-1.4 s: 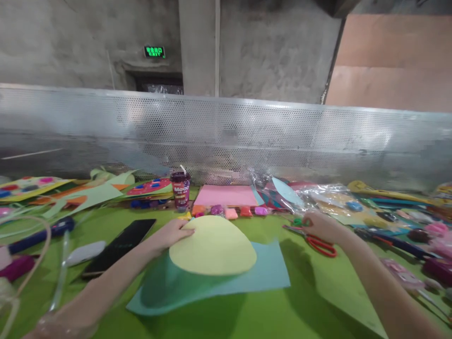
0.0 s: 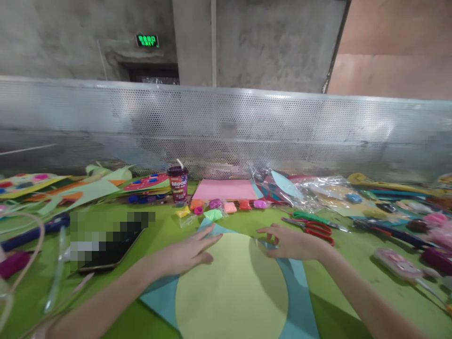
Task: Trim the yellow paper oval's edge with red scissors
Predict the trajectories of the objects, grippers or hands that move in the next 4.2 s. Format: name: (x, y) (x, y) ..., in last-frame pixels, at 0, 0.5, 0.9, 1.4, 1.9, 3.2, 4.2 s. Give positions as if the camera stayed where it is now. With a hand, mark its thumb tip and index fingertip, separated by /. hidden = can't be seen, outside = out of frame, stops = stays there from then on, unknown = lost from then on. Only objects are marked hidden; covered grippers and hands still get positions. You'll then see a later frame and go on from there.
yellow paper oval: (232, 290) (238, 305) (240, 312) (242, 308) (242, 322) (243, 314) (234, 294)
large light blue paper sheet: (230, 297) (238, 311) (241, 319) (243, 316) (244, 332) (244, 323) (234, 298)
left hand: (212, 257)/(222, 234) (221, 271)/(222, 248) (225, 336)/(241, 264) (227, 329)/(241, 259) outside/(240, 263) (215, 296)/(226, 249) (211, 279)/(217, 237)
right hand: (269, 253)/(258, 233) (270, 271)/(256, 252) (277, 281)/(258, 254) (279, 293)/(262, 265) (278, 287)/(261, 264) outside outside/(240, 324)

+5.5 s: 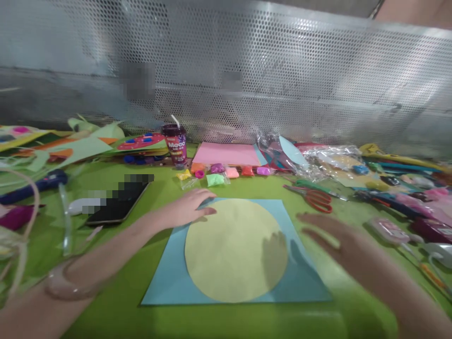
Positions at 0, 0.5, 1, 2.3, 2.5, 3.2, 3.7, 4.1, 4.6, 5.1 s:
yellow paper oval: (236, 248) (237, 246) (237, 187) (213, 163) (211, 161) (218, 167) stops
red-handled scissors: (313, 197) (309, 187) (304, 176) (273, 191) (266, 198) (264, 204) stops
left hand: (215, 209)/(217, 197) (219, 214)/(218, 198) (208, 184)/(204, 182) (206, 176)/(203, 172) (207, 178)/(205, 172) (212, 182)/(209, 178) (214, 185)/(209, 176) (214, 184)/(210, 177) (214, 185)/(213, 180) (214, 184)/(213, 180)

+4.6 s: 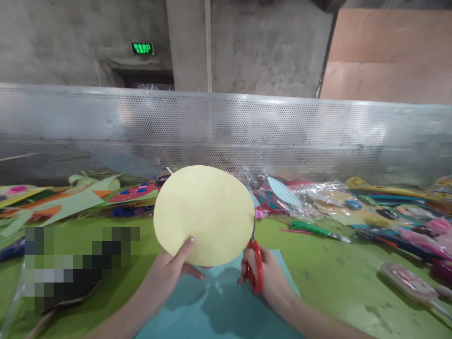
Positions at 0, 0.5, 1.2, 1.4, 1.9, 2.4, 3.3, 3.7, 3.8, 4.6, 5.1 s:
red-handled scissors: (255, 256) (256, 255) (257, 254) (257, 254) (257, 254) (258, 253) (261, 249) (261, 247) (261, 247) stops
left hand: (198, 238)/(199, 232) (198, 238)/(199, 232) (199, 237)/(199, 231) (196, 238)/(199, 232) (196, 239)/(204, 247) (195, 240)/(203, 246) (196, 239)/(199, 254) (194, 238)/(197, 253) (195, 238)/(196, 256) stops
right hand: (243, 248)/(245, 261) (245, 250)/(248, 262) (247, 250)/(250, 264) (247, 249)/(250, 264) (248, 250)/(250, 261) (250, 249)/(252, 261) (251, 244)/(253, 258) (252, 243)/(254, 256) stops

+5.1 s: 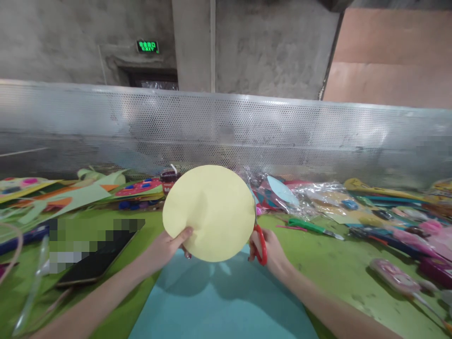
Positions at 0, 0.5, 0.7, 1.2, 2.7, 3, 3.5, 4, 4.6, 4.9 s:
left hand: (196, 230)/(195, 243) (193, 221)/(194, 218) (188, 218)/(188, 212) (186, 213)/(184, 212) (186, 215)/(183, 214) stops
right hand: (251, 234)/(253, 246) (246, 235)/(250, 249) (245, 237)/(249, 249) (243, 239)/(246, 252) (244, 238)/(248, 251) stops

